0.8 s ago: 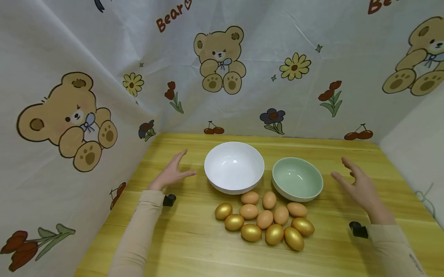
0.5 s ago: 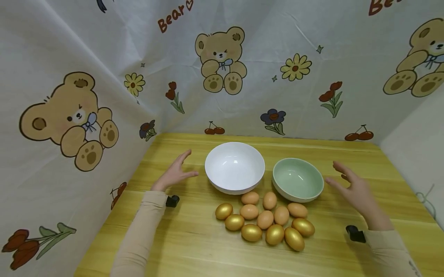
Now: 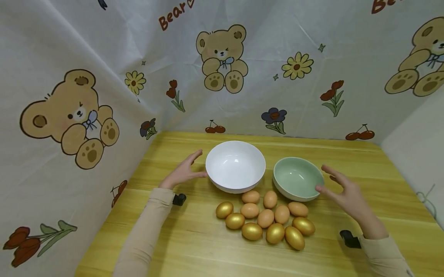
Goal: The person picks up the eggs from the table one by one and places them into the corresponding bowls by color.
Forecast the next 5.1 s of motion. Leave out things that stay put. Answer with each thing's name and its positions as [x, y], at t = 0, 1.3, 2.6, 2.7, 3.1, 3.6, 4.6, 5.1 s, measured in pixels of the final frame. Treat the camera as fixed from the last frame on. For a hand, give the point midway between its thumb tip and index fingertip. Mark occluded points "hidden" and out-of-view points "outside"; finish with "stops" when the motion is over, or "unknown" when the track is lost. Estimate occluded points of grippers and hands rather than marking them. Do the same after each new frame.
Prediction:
golden egg: [304, 226] [304, 226] [304, 226] [304, 226] [304, 225] [305, 224] [303, 185] [288, 172]
right hand: [324, 178] [315, 205] [307, 229] [308, 229] [308, 227] [309, 225] [310, 184] [293, 170]

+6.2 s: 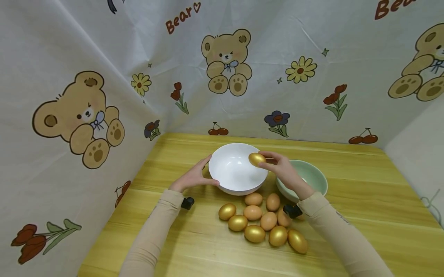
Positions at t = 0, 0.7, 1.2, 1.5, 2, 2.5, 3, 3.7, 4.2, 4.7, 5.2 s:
golden egg: [257, 160] [244, 155] [240, 158] [241, 162] [241, 166] [241, 168] [242, 170] [244, 173] stops
right hand: [261, 159] [247, 154] [244, 158] [244, 160] [244, 164] [245, 166] [245, 165] [245, 154] [246, 151] [258, 162] [271, 181]

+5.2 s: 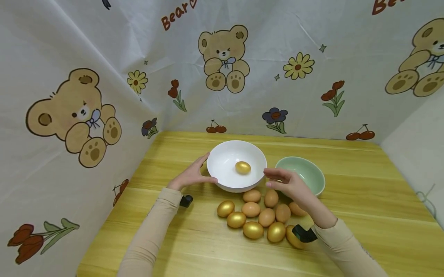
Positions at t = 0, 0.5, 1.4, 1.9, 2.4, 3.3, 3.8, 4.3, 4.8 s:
golden egg: [294, 238] [294, 238] [294, 238] [294, 238] [295, 236] [295, 236] [295, 224] [286, 197] [274, 172]
right hand: [269, 178] [287, 202] [296, 227] [298, 231] [298, 234] [297, 233] [297, 221] [289, 195] [276, 170]

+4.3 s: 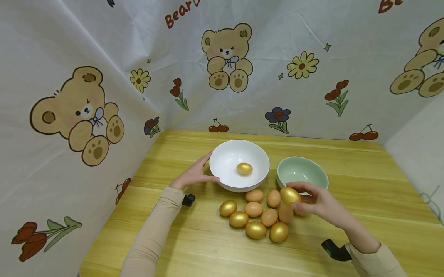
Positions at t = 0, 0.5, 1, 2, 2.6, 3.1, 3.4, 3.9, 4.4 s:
golden egg: [291, 198] [279, 172] [260, 163] [237, 167] [234, 170] [234, 175] [235, 178] [234, 178] [239, 176]
right hand: [293, 195] [280, 170] [262, 161] [239, 167] [236, 170] [236, 175] [237, 177] [236, 176] [235, 166]

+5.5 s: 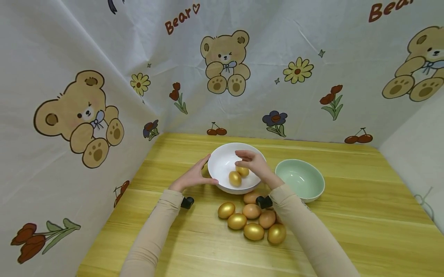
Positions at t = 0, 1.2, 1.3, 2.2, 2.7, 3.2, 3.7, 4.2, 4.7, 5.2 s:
golden egg: [276, 235] [276, 235] [276, 235] [276, 235] [276, 235] [278, 239] [277, 243] [278, 245] [278, 237] [280, 201]
right hand: [239, 158] [263, 180] [265, 184] [277, 219] [281, 230] [282, 236] [280, 241] [280, 245] [281, 236] [284, 199]

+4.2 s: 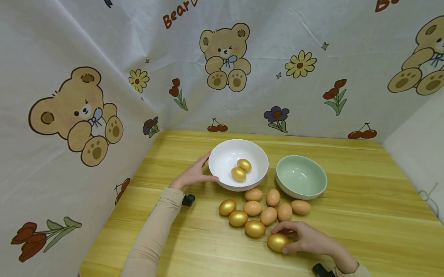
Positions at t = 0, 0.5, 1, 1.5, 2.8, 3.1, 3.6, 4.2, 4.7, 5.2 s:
golden egg: [279, 242] [279, 235] [281, 199] [278, 176] [241, 154] [237, 156] [233, 159] [234, 161] [230, 165] [230, 169]
right hand: [281, 243] [282, 234] [285, 197] [281, 174] [244, 153] [240, 154] [236, 158] [236, 159] [233, 164] [231, 167]

